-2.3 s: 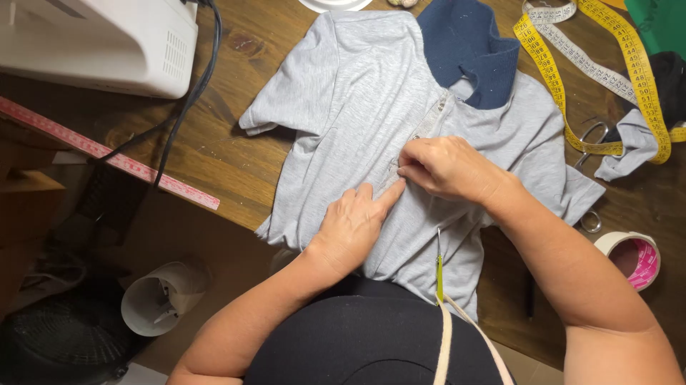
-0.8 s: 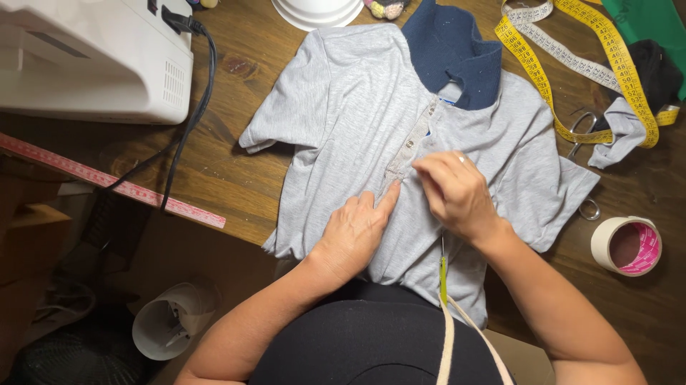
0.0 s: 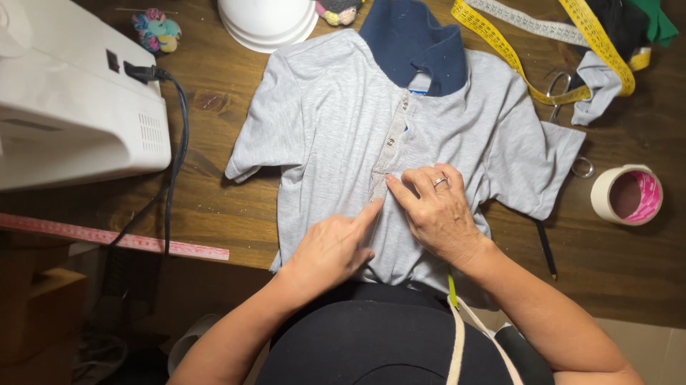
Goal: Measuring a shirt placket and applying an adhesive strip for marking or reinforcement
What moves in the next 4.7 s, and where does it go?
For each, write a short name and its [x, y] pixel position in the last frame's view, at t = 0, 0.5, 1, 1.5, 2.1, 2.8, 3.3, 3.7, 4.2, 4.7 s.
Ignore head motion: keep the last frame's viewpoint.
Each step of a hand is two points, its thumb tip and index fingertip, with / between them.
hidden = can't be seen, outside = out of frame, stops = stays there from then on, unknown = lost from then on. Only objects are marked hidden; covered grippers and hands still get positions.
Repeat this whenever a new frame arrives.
gray fabric strip with metal snaps: [376, 195] [371, 206] [371, 209] [371, 206] [370, 216] [367, 227] [368, 223] [367, 218] stops
left hand: [368, 255]/[379, 201] [371, 240]/[370, 213] [376, 230]/[367, 196] [365, 229]/[368, 212] [366, 231]/[378, 197] [364, 216]/[362, 218] [367, 217]/[362, 218] [367, 215]/[361, 218] [363, 214]/[359, 219] [357, 227]/[358, 230]

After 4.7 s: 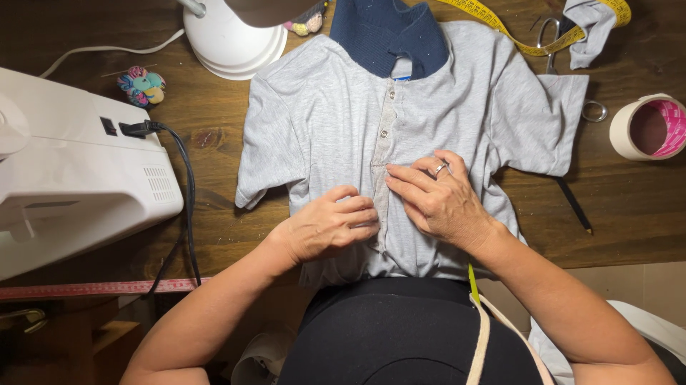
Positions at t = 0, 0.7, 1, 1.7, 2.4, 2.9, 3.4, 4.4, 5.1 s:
gray fabric strip with metal snaps: [381, 209] [380, 209] [379, 209] [379, 207] [378, 213] [380, 211] [395, 174] [388, 134] [381, 125]
left hand: [371, 225]/[374, 227] [375, 242]/[376, 237] [379, 248]/[377, 242] [372, 236]/[380, 228] [366, 213]/[365, 195] [374, 209]/[378, 208] [385, 167]/[388, 156] [386, 162]/[383, 113] [385, 165]/[382, 160]
right hand: [404, 195]/[388, 183] [403, 194]/[388, 182] [394, 197]/[387, 182] [388, 213]/[385, 180] [393, 212]/[381, 191] [393, 210]/[383, 168] [393, 181]/[393, 181] [393, 137]/[396, 134] [389, 122]/[384, 89]

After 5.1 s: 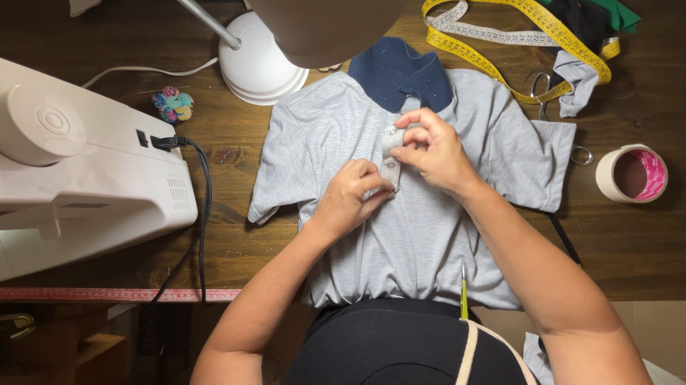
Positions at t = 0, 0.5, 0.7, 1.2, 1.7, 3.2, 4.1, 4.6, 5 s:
gray fabric strip with metal snaps: [391, 156] [386, 161] [376, 180] [380, 201] [394, 216] [386, 231] stops
left hand: [392, 192]/[390, 187] [398, 194]/[390, 181] [389, 200]/[390, 194] [383, 212]/[386, 211] [385, 217]/[395, 221] [382, 206]/[391, 194] [382, 210]/[390, 194] [382, 210]/[392, 197] [383, 208]/[391, 200]
right hand: [398, 154]/[395, 124] [412, 171]/[420, 143] [408, 193]/[408, 188] [398, 192]/[394, 189] [392, 192]/[390, 191] [404, 193]/[405, 191] [405, 195]/[407, 195] [410, 199]/[405, 195] [397, 193]/[394, 193]

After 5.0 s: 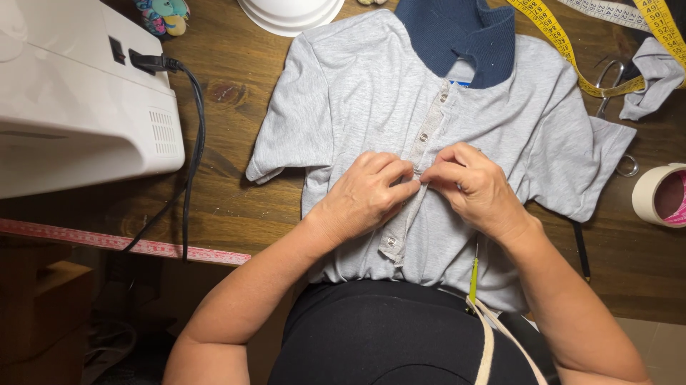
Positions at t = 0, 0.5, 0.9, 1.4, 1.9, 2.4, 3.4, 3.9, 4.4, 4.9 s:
gray fabric strip with metal snaps: [401, 222] [400, 221] [398, 222] [399, 221] [402, 219] [404, 217] [408, 210] [408, 220] [406, 225] [405, 218]
left hand: [405, 193]/[416, 185] [409, 193]/[414, 187] [411, 190]/[419, 183] [408, 191]/[412, 190] [411, 187]/[411, 184] [411, 188]/[411, 186] [412, 183]/[414, 182] [409, 191]/[407, 180] [415, 186]/[409, 180] [423, 188]/[410, 183]
right hand: [424, 178]/[421, 178] [423, 176]/[425, 177] [420, 177]/[425, 172] [413, 173]/[421, 169] [423, 161]/[425, 157] [426, 168]/[427, 165] [395, 254]/[398, 253] [410, 252]/[419, 242] [412, 248]/[412, 242] [400, 229]/[410, 223]

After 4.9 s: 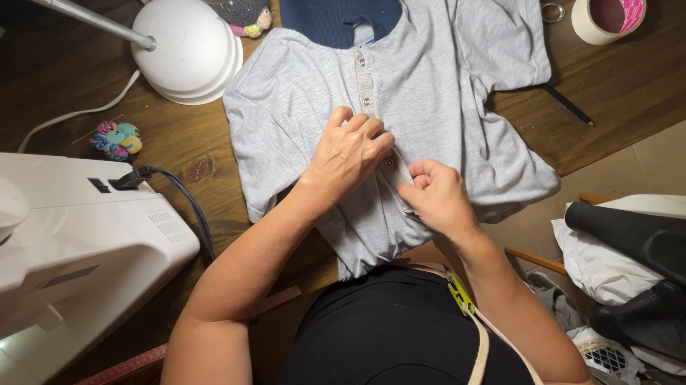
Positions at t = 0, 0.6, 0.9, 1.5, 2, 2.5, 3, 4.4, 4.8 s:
left hand: [393, 142]/[380, 146] [388, 139]/[378, 145] [388, 133]/[381, 142] [386, 136]/[379, 143] [385, 138]/[379, 146] [388, 137]/[381, 144] [388, 137]/[381, 144] [395, 178]/[382, 149] [384, 150]/[377, 152]
right hand: [401, 188]/[407, 179] [401, 176]/[409, 171] [413, 195]/[421, 178] [404, 173]/[410, 169] [410, 186]/[413, 180] [412, 182]/[418, 172] [382, 198]/[385, 177] [413, 199]/[425, 184] [413, 206]/[408, 199]

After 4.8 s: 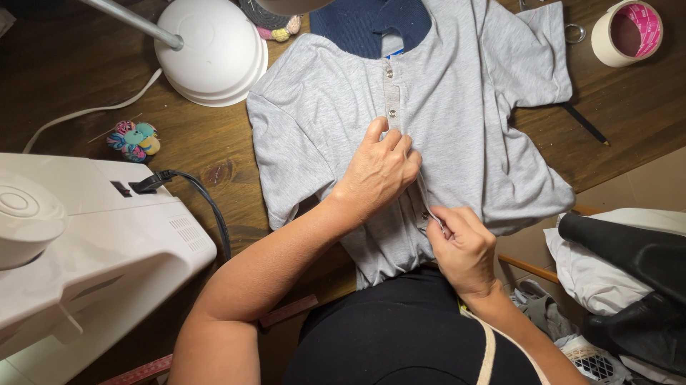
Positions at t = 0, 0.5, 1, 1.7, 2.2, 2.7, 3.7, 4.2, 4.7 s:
gray fabric strip with metal snaps: [419, 200] [420, 205] [418, 207] [416, 198] [417, 193] [416, 191] [398, 98] stops
left hand: [411, 160]/[404, 162] [421, 186]/[405, 160] [419, 198]/[408, 160] [415, 194]/[408, 157] [413, 195]/[412, 158] [403, 201]/[409, 158] [416, 144]/[392, 94] [417, 138]/[400, 114] [411, 129]/[404, 132]
right hand: [437, 218]/[432, 210] [436, 224]/[429, 215] [433, 233]/[427, 227] [436, 247]/[422, 237] [437, 241]/[422, 232] [433, 241]/[425, 235] [400, 56]/[389, 34] [402, 63]/[392, 42] [394, 66]/[386, 58]

